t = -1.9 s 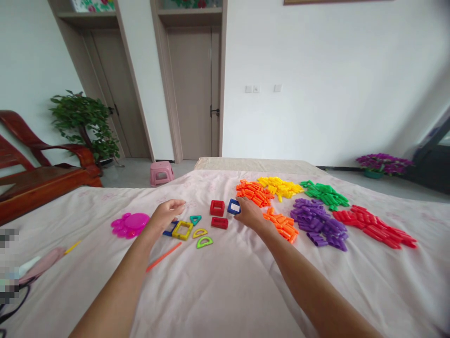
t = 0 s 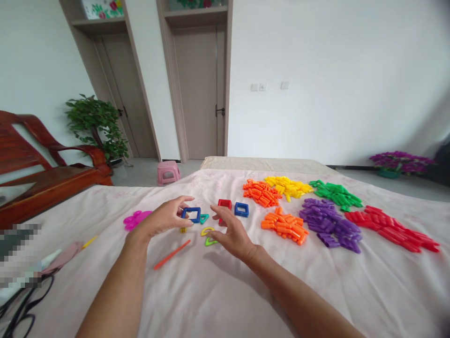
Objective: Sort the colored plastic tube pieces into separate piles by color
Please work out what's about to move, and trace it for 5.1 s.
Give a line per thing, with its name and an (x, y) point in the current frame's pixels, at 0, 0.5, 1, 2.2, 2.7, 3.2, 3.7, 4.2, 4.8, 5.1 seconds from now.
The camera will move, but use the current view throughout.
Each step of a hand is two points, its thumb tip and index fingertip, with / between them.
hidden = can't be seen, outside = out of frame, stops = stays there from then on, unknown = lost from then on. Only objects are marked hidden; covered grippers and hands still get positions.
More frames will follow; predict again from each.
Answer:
blue square tile: (191, 215) (218, 220) (243, 203) (242, 207) stops
yellow square tile: (183, 229) (183, 229) (183, 229) (209, 210) (230, 188) (228, 194) (231, 195) stops
purple triangle tile: hidden (167, 214) (167, 214) (167, 214) (167, 214) (167, 214) (172, 214) (189, 216) hidden hidden
left hand: (193, 223)/(196, 200) (216, 229)/(221, 205) (204, 212)/(201, 201) (211, 208)/(207, 203) (179, 205)/(176, 201) (165, 215)/(165, 212) (168, 217)/(173, 214) (187, 222)/(192, 211) (206, 219)/(208, 217) (207, 214)/(207, 212)
right hand: (209, 234)/(210, 209) (220, 230)/(214, 210) (240, 213)/(240, 194) (212, 228)/(209, 200) (230, 198)/(231, 183) (231, 204)/(228, 190) (233, 198)/(230, 188) (235, 233)/(223, 226) stops

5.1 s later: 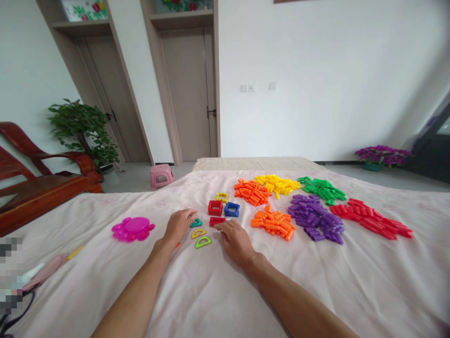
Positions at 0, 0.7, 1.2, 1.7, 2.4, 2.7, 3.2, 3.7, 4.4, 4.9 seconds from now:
purple triangle tile: hidden (183, 222) (192, 214) (202, 210) stops
yellow semicircle tile: (198, 233) (198, 233) (198, 233) (198, 233) (200, 244) (200, 245) (203, 245) (205, 245) hidden hidden
green and red semicircle tile stack: (203, 242) (203, 242) (203, 242) (203, 242) (207, 243) (208, 243) (210, 233) (207, 237) (207, 237) (210, 234)
left hand: (197, 216)/(198, 214) (184, 221)/(182, 211) (187, 218)/(188, 216) (192, 215)/(192, 214) (206, 240)/(203, 244) (208, 237)/(205, 244) unknown
right hand: (224, 234)/(213, 229) (226, 232)/(215, 230) (227, 234)/(215, 232) (221, 237)/(212, 233) (213, 236)/(208, 239) (215, 238)/(203, 238) (212, 241)/(204, 229) (215, 238)/(202, 228) (212, 239)/(202, 231) (213, 238)/(209, 234)

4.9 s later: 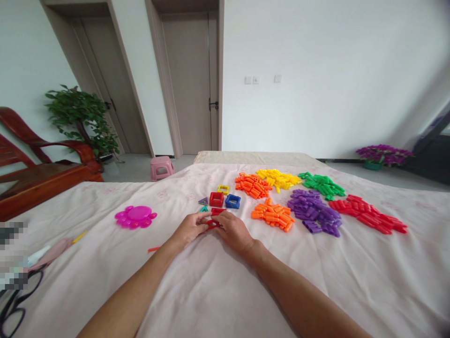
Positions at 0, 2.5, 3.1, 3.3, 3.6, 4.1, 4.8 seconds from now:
pink flower-shaped plastic toy: (136, 216) hidden (201, 184) (210, 179) (223, 179) stops
thin orange stick: (153, 250) (153, 250) (153, 250) (153, 250) (153, 250) (176, 248) (182, 233)
green and red semicircle tile stack: (212, 223) (227, 224) stops
right hand: (215, 228)/(211, 224) (238, 210)/(234, 217) stops

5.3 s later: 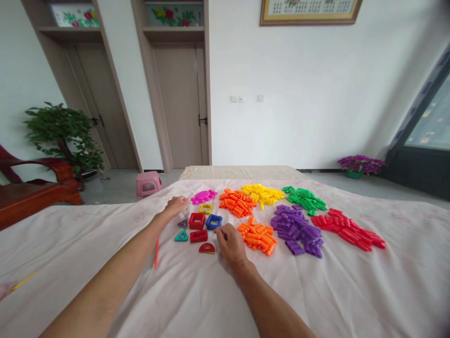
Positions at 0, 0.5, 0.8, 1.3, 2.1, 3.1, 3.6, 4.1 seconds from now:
right hand: (219, 230)/(215, 238) (212, 237)/(210, 244) (210, 257)/(209, 253) (214, 257)/(210, 251) (213, 257)/(210, 261) (212, 260)/(207, 259) (235, 188)/(232, 186) (230, 188)/(228, 186)

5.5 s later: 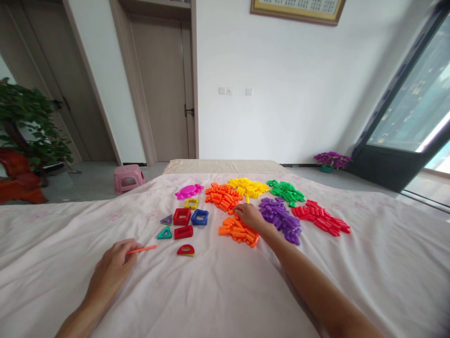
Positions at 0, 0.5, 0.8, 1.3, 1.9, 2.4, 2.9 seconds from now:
pink flower-shaped plastic toy: (189, 191) (189, 191) (189, 191) (189, 191) (189, 191) (191, 191) (182, 185)
thin orange stick: (142, 250) (142, 250) (143, 248) (146, 245) (155, 247) stops
left hand: (133, 253)/(139, 249) (133, 253)/(140, 248) (135, 251)/(140, 247) (139, 249)/(139, 251) (152, 232)/(156, 230) (183, 197)/(181, 193) (179, 194)/(177, 197)
right hand: (237, 210)/(235, 214) (231, 208)/(229, 210) (236, 207)/(231, 207) (206, 267)/(204, 271) (206, 266)/(206, 271) (206, 263)/(209, 268) (206, 261)/(208, 266)

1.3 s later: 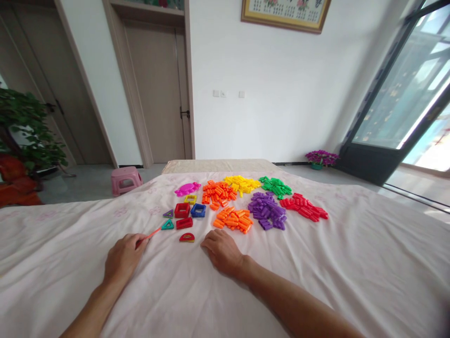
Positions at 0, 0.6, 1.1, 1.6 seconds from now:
pink flower-shaped plastic toy: (188, 189) (188, 189) (189, 188) (181, 182)
left hand: (146, 238)/(145, 241) (157, 223)/(159, 223) (182, 194)/(180, 190) (178, 191)/(176, 194)

